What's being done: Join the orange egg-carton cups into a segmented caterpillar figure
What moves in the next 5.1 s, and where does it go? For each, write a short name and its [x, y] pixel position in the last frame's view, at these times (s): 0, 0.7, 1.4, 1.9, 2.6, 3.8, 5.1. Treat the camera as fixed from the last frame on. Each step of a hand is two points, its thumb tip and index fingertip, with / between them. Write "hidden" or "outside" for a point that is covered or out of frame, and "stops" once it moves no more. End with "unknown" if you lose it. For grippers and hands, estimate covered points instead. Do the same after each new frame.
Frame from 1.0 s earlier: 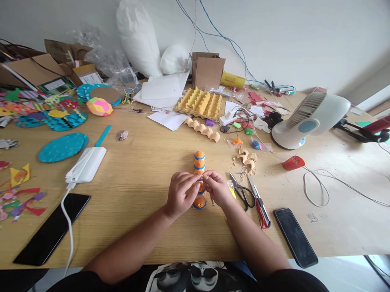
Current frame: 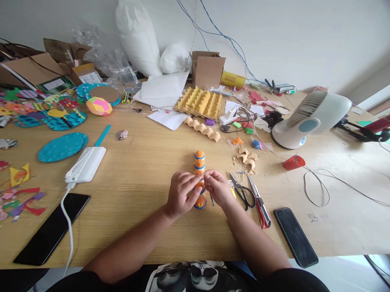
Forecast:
tiny blue clay piece: [204, 176] [201, 178] [200, 179] [200, 179] [201, 178] [200, 178] [203, 189]
left hand: [199, 187]/[205, 176] [196, 181]/[201, 176] [196, 180]/[201, 177] [196, 180]/[201, 177] [196, 180]/[201, 178] [198, 181]/[200, 177] [202, 191]/[206, 187]
right hand: [205, 175]/[205, 176] [202, 178]/[201, 179] [201, 179]/[200, 180] [200, 180]/[199, 180] [201, 179]/[200, 180] [200, 180]/[200, 180] [203, 190]/[202, 191]

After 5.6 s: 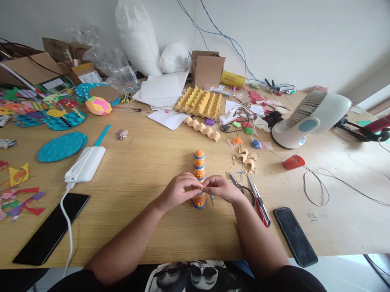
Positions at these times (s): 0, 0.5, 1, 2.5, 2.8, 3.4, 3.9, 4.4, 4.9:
tiny blue clay piece: [203, 189] [203, 188] [202, 182] [201, 182] [201, 181] [200, 179] stops
left hand: [202, 191]/[204, 188] [202, 191]/[203, 189] [201, 186]/[200, 182] [200, 183]/[202, 183] [200, 183]/[201, 183] [197, 178]/[197, 179] stops
right hand: [202, 190]/[202, 190] [202, 189]/[202, 191] [203, 183]/[203, 183] [201, 182]/[201, 184] [201, 183]/[201, 183] [204, 179]/[204, 179] [209, 177]/[207, 172] [214, 180]/[215, 178] [199, 180]/[199, 180]

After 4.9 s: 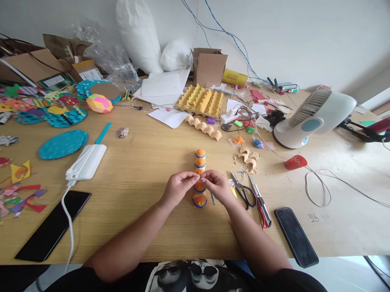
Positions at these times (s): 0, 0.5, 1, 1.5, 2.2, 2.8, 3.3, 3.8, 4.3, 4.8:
tiny blue clay piece: [200, 177] [201, 177] [201, 178] [201, 177] [199, 166] [200, 162] [201, 164] [200, 164] [201, 166] [202, 167]
left hand: [198, 177]/[199, 177] [198, 178]/[200, 178] [198, 179]/[201, 178] [196, 177]/[201, 175] [192, 168]/[195, 165] [196, 162]/[198, 161] stops
right hand: [200, 179]/[201, 179] [200, 179]/[200, 179] [200, 179]/[200, 181] [203, 176]/[203, 179] [204, 166]/[203, 168] [203, 165]/[201, 165] [202, 166]/[200, 166] [202, 165]/[200, 166] [206, 163]/[202, 159] [205, 164]/[201, 160]

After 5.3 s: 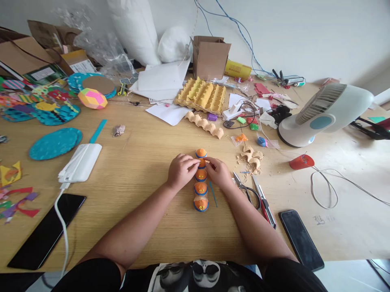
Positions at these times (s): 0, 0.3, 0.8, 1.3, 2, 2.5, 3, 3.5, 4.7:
tiny blue clay piece: [202, 168] [202, 168] [201, 167] [201, 167] [202, 167] [203, 167] [205, 167] [205, 169] [205, 190]
left hand: [197, 163]/[200, 162] [194, 162]/[198, 162] [196, 163]/[199, 162] [197, 165]/[200, 163] [197, 166]/[201, 163] [198, 165]/[202, 161] [203, 168]/[202, 165] [203, 169]/[203, 170] [203, 188]/[206, 188]
right hand: [206, 164]/[202, 160] [206, 164]/[202, 159] [204, 166]/[202, 159] [204, 166]/[202, 160] [204, 165]/[202, 159] [214, 162]/[215, 149] [207, 175]/[203, 147] [209, 170]/[204, 165] [205, 191]/[203, 191]

